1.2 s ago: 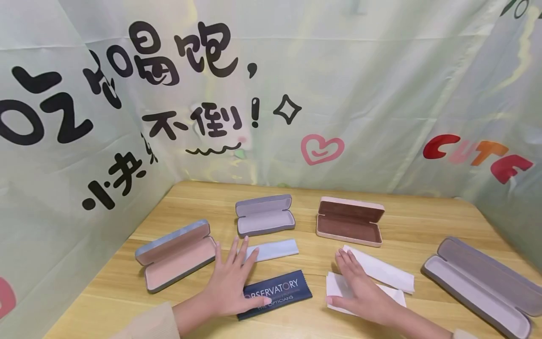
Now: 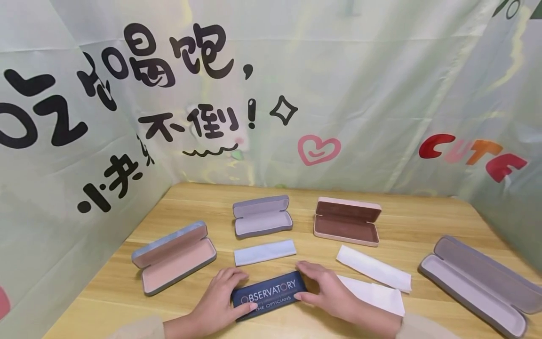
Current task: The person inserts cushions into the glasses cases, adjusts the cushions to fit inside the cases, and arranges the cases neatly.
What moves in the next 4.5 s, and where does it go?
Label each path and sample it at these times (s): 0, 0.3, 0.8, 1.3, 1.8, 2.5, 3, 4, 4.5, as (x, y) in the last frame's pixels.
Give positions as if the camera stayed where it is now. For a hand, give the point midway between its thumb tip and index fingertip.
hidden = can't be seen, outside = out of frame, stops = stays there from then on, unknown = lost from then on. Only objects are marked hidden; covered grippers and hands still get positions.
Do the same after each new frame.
navy cloth printed OBSERVATORY: (270, 296) (269, 296) (269, 296) (269, 296) (270, 295) (270, 298) (262, 276) (227, 262) (211, 259)
left hand: (258, 291) (256, 292) (253, 295) (252, 297) (252, 295) (246, 302) (240, 276) (203, 260) (183, 263)
right hand: (299, 281) (297, 279) (295, 278) (295, 281) (299, 284) (303, 289) (293, 274) (262, 261) (247, 256)

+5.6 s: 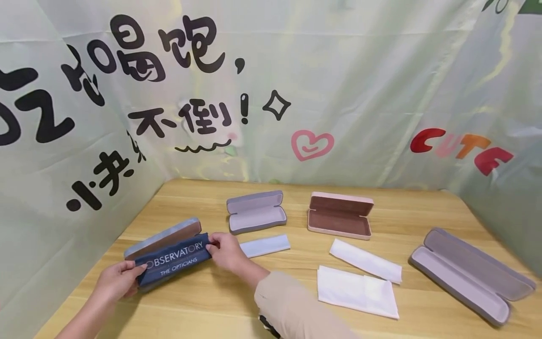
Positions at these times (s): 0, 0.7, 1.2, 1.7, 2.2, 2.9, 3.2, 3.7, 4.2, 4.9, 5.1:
navy cloth printed OBSERVATORY: (174, 261) (173, 260) (182, 256) (186, 253) stops
blue glasses case with pink lining: (165, 246) (168, 248) (179, 245) (183, 244) (187, 243) stops
left hand: (146, 268) (144, 265) (155, 258) (159, 253) (162, 253) (161, 258) (160, 260) (159, 262) (161, 263) (167, 265) (167, 264)
right hand: (210, 248) (208, 250) (217, 248) (220, 249) (222, 244) (223, 245) (224, 245) (224, 247) (224, 249) (224, 235) (225, 235)

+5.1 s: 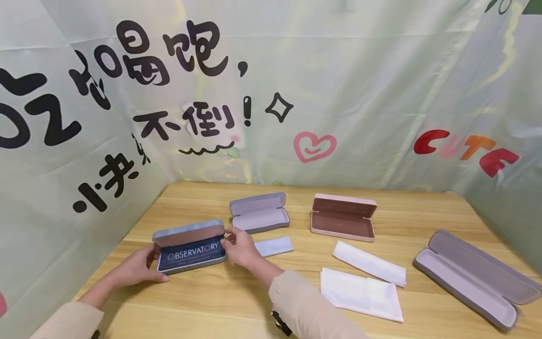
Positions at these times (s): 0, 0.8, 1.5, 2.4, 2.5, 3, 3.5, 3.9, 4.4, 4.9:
right hand: (227, 237) (231, 230) (222, 226) (216, 235) (217, 235) (218, 244) (221, 252) (215, 249) (225, 256) (226, 255)

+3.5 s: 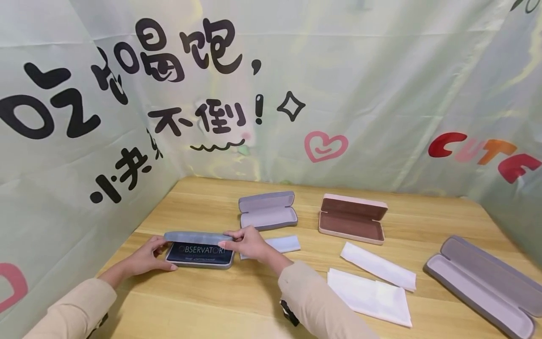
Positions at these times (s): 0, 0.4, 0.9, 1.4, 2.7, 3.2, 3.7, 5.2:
left hand: (179, 255) (178, 256) (179, 257) (180, 257) (179, 255) (177, 252) (176, 248) (246, 236)
right hand: (230, 248) (224, 244) (234, 252) (234, 251) (224, 254) (233, 247) (264, 237) (293, 236)

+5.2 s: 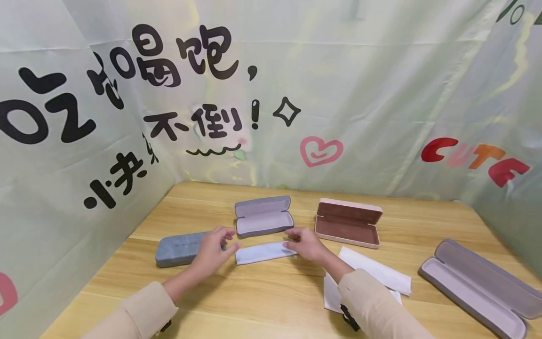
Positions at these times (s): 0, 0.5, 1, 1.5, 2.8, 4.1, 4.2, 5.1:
light blue folded cloth: (265, 251) (267, 251) (270, 252) (270, 253) (268, 229) (266, 223) (266, 223) (270, 230)
left hand: (242, 240) (253, 250) (256, 253) (256, 256) (251, 236) (250, 226) (250, 225) (250, 233)
right hand: (289, 240) (288, 242) (289, 248) (292, 252) (296, 229) (292, 225) (292, 226) (294, 231)

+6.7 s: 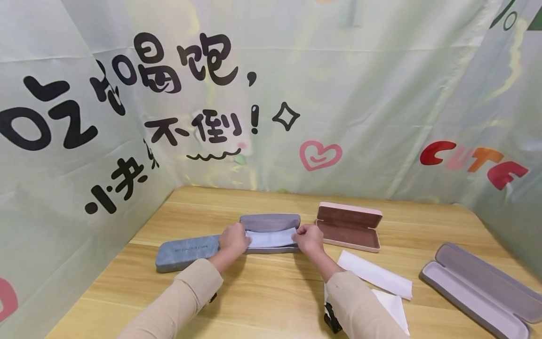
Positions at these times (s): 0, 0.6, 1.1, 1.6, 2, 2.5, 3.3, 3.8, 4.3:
light blue folded cloth: (271, 238) (271, 240) (271, 242) (274, 244) (276, 247) (277, 252) (277, 258) stops
small gray-lavender glasses case: (271, 232) (271, 233) (271, 233) (274, 236) (276, 239) (277, 243) (277, 249) stops
left hand: (251, 242) (250, 242) (249, 241) (257, 248) (259, 252) (257, 258) stops
right hand: (299, 237) (301, 241) (304, 237) (307, 242) (308, 244) (309, 247) (310, 255) (318, 241) (307, 230)

